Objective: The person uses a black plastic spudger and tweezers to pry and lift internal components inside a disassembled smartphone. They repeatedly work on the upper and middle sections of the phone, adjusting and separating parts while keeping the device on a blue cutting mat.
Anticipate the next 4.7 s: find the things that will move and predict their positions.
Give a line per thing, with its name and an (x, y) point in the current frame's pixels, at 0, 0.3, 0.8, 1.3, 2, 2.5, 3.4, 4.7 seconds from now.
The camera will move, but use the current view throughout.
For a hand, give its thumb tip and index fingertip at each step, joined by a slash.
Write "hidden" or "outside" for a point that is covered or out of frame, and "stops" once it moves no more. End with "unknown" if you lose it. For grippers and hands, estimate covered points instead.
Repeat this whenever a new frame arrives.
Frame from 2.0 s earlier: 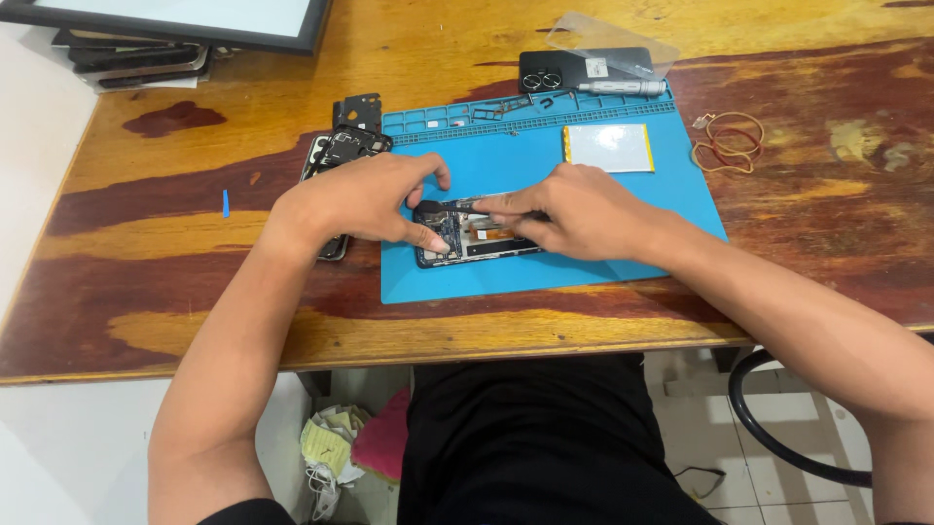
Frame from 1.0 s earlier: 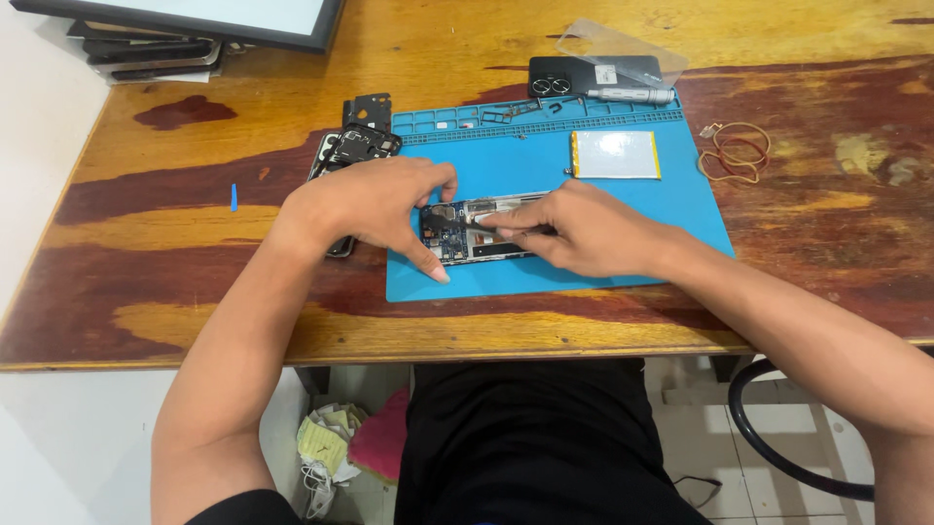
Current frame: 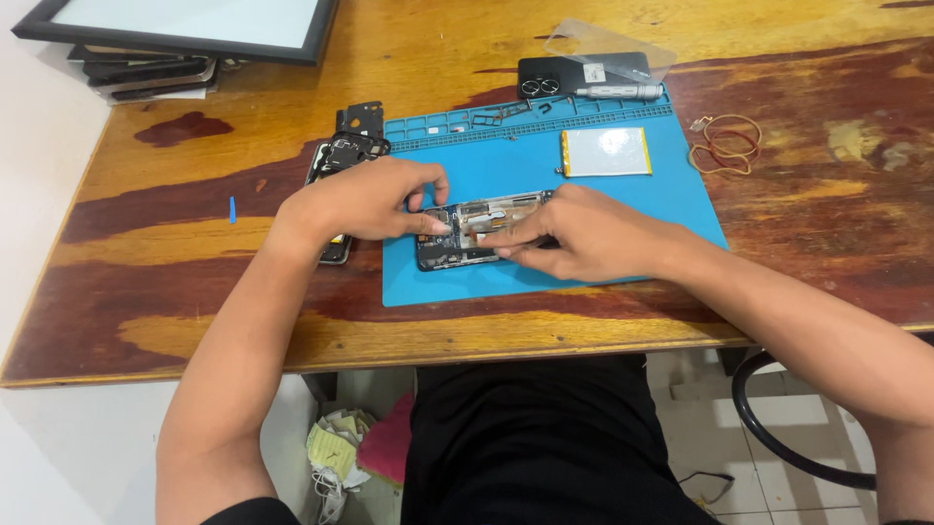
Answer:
black long-handled brush tool: (496, 246) (504, 247) (519, 244) (519, 238) (517, 238) (489, 250) (493, 232) (512, 214)
left hand: (444, 235)/(435, 205) (445, 236)/(435, 203) (445, 234)/(436, 203) (446, 235)/(437, 201) (446, 235)/(435, 202) (444, 234)/(434, 204) (446, 233)/(437, 200) (457, 204)/(445, 193)
right hand: (515, 257)/(482, 245) (533, 258)/(492, 244) (544, 250)/(515, 237) (553, 239)/(526, 228) (537, 242)/(516, 231) (517, 253)/(491, 241) (520, 241)/(499, 228) (527, 225)/(552, 222)

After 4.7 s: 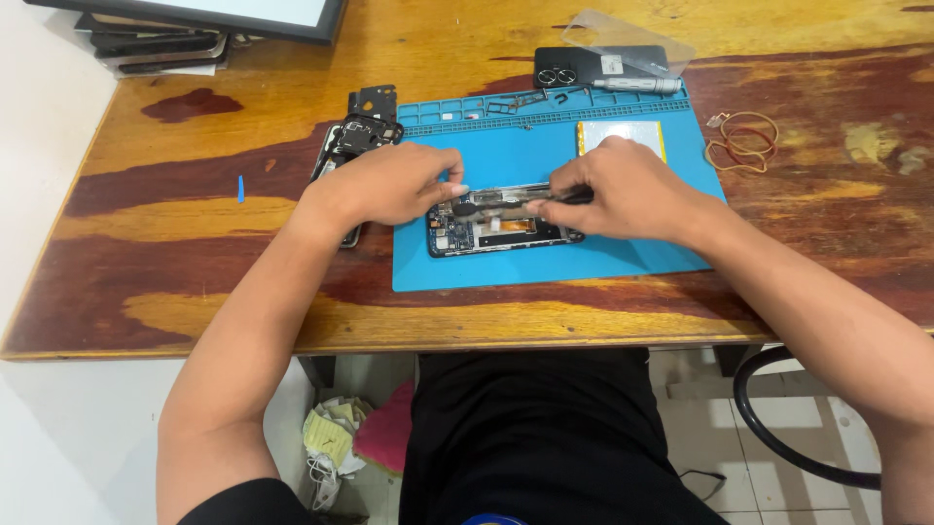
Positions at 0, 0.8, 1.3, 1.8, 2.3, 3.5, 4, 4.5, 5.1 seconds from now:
black long-handled brush tool: (522, 204) (526, 208) (527, 207) (538, 160) (536, 183) (507, 218) (518, 215) (526, 217) (523, 209)
left hand: (468, 192)/(456, 181) (472, 202)/(445, 189) (473, 201)/(445, 186) (451, 207)/(447, 183) (437, 186)/(447, 184) (439, 175)/(450, 180) stops
right hand: (537, 215)/(563, 214) (544, 219)/(561, 206) (542, 225)/(555, 208) (564, 179)/(547, 155) (570, 195)/(524, 177) (543, 228)/(510, 211) (549, 221)/(523, 211) (559, 225)/(531, 211) (548, 218)/(522, 204)

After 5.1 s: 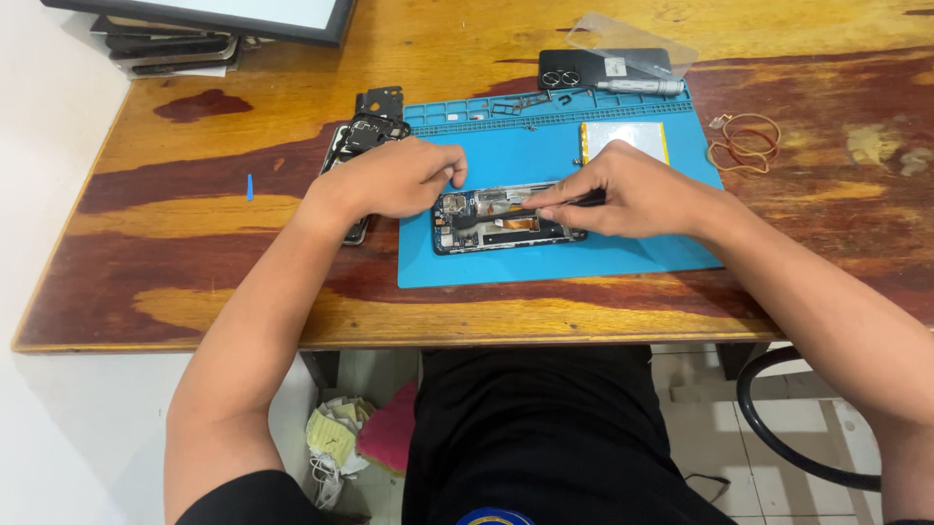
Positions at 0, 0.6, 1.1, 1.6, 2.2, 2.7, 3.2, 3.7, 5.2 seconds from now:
black long-handled brush tool: (525, 210) (515, 215) (513, 214) (528, 201) (524, 212) (500, 219) (498, 216) (509, 206) (512, 205)
right hand: (550, 218)/(525, 204) (534, 223)/(515, 210) (536, 220)/(511, 204) (547, 212)/(522, 195) (544, 220)/(524, 204) (525, 228)/(500, 212) (522, 230)/(497, 211) (531, 219)/(508, 199) (536, 219)/(512, 201)

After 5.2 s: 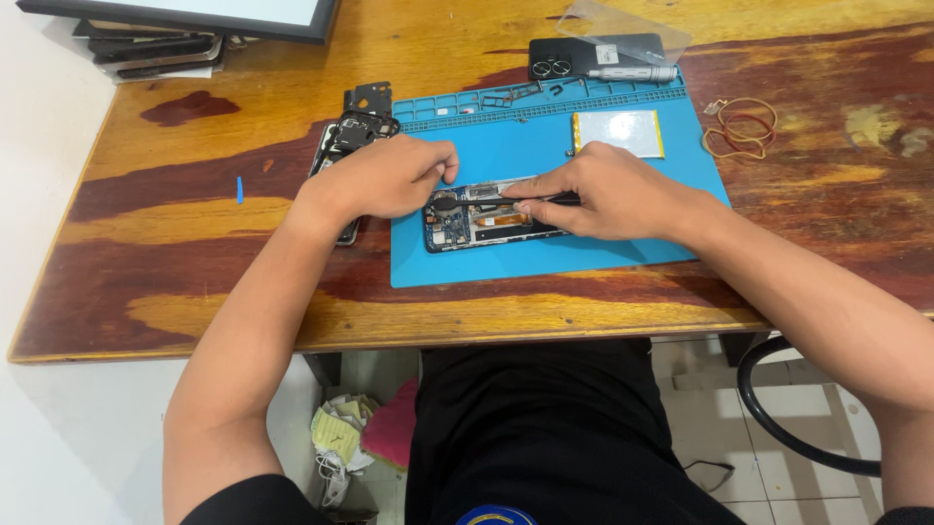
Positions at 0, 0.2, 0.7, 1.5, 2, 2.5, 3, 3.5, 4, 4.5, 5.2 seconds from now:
black long-handled brush tool: (505, 201) (505, 201) (518, 184) (494, 200) (494, 196) (496, 200) (498, 191) (497, 201) (503, 197) (512, 188) (522, 185)
left hand: (435, 171)/(448, 175) (435, 172)/(450, 175) (438, 172)/(451, 176) (447, 142)/(445, 155) (459, 139)/(436, 163) (458, 140)/(435, 164) (457, 139)/(431, 159) (455, 139)/(433, 164) (458, 143)/(431, 165) (460, 143)/(434, 164) (465, 147)/(444, 157)
right hand: (529, 214)/(505, 196) (528, 214)/(503, 197) (539, 196)/(519, 180) (510, 207)/(491, 190) (511, 205)/(492, 185) (515, 217)/(490, 195) (514, 202)/(498, 184) (509, 209)/(493, 192) (513, 204)/(506, 194) (524, 195)/(540, 191) (534, 185)/(558, 184)

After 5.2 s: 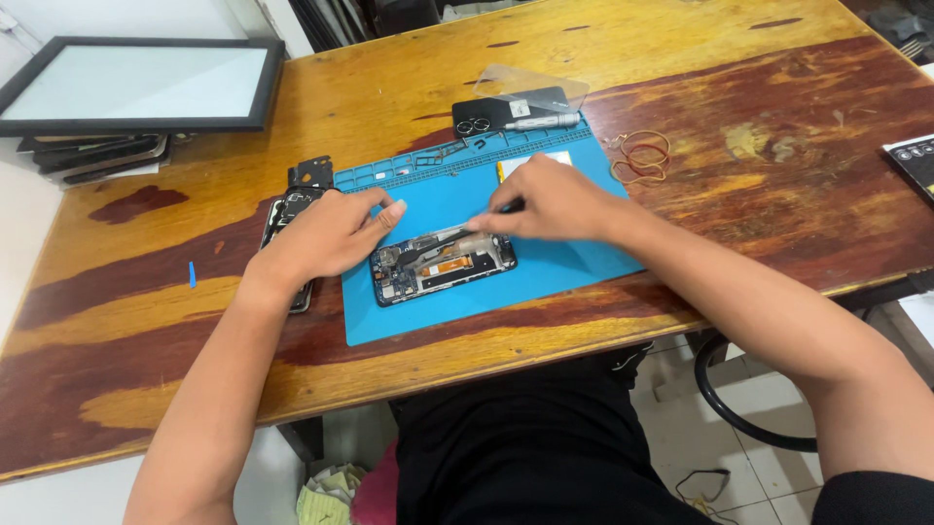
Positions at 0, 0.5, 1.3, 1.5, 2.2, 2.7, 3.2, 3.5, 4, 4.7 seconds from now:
black long-handled brush tool: (461, 233) (479, 225) (490, 199) (499, 192) (487, 204) (511, 196) (502, 203) (525, 193) (543, 183) (531, 189)
left hand: (403, 207)/(387, 218) (404, 208)/(388, 219) (425, 254)/(408, 232) (420, 308)/(406, 240) (419, 308)/(407, 243) (424, 307)/(407, 243) stops
right hand: (471, 232)/(495, 228) (488, 216)/(538, 212) (492, 187)/(535, 196) (498, 182)/(554, 185) (487, 191)/(533, 204) (507, 186)/(565, 184) (502, 195)/(556, 194) (518, 186)/(577, 181) (536, 175)/(596, 172) (527, 182)/(589, 174)

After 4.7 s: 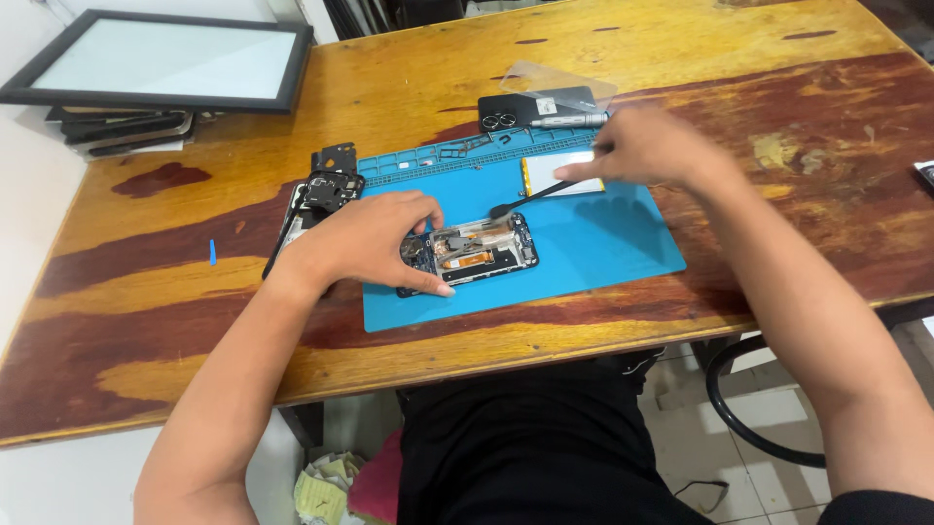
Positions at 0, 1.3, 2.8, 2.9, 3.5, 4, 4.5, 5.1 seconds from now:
black long-handled brush tool: (550, 190) (546, 141) (522, 197) (534, 191) (554, 159) (542, 193) (550, 187) (517, 203)
small black and silver phone component: (454, 241) (463, 243) (440, 204) stops
left hand: (444, 297)/(429, 233) (461, 269)/(462, 239) (464, 300)/(435, 234) (463, 299)/(435, 239) (482, 305)/(482, 233) (479, 304)/(468, 223) (480, 307)/(480, 237) (411, 228)/(411, 216)
right hand: (548, 182)/(609, 178) (555, 127)/(603, 130) (523, 188)/(574, 193) (533, 184)/(585, 186) (566, 145)/(608, 160) (544, 187)/(585, 173) (552, 178)/(598, 167) (525, 194)/(571, 195)

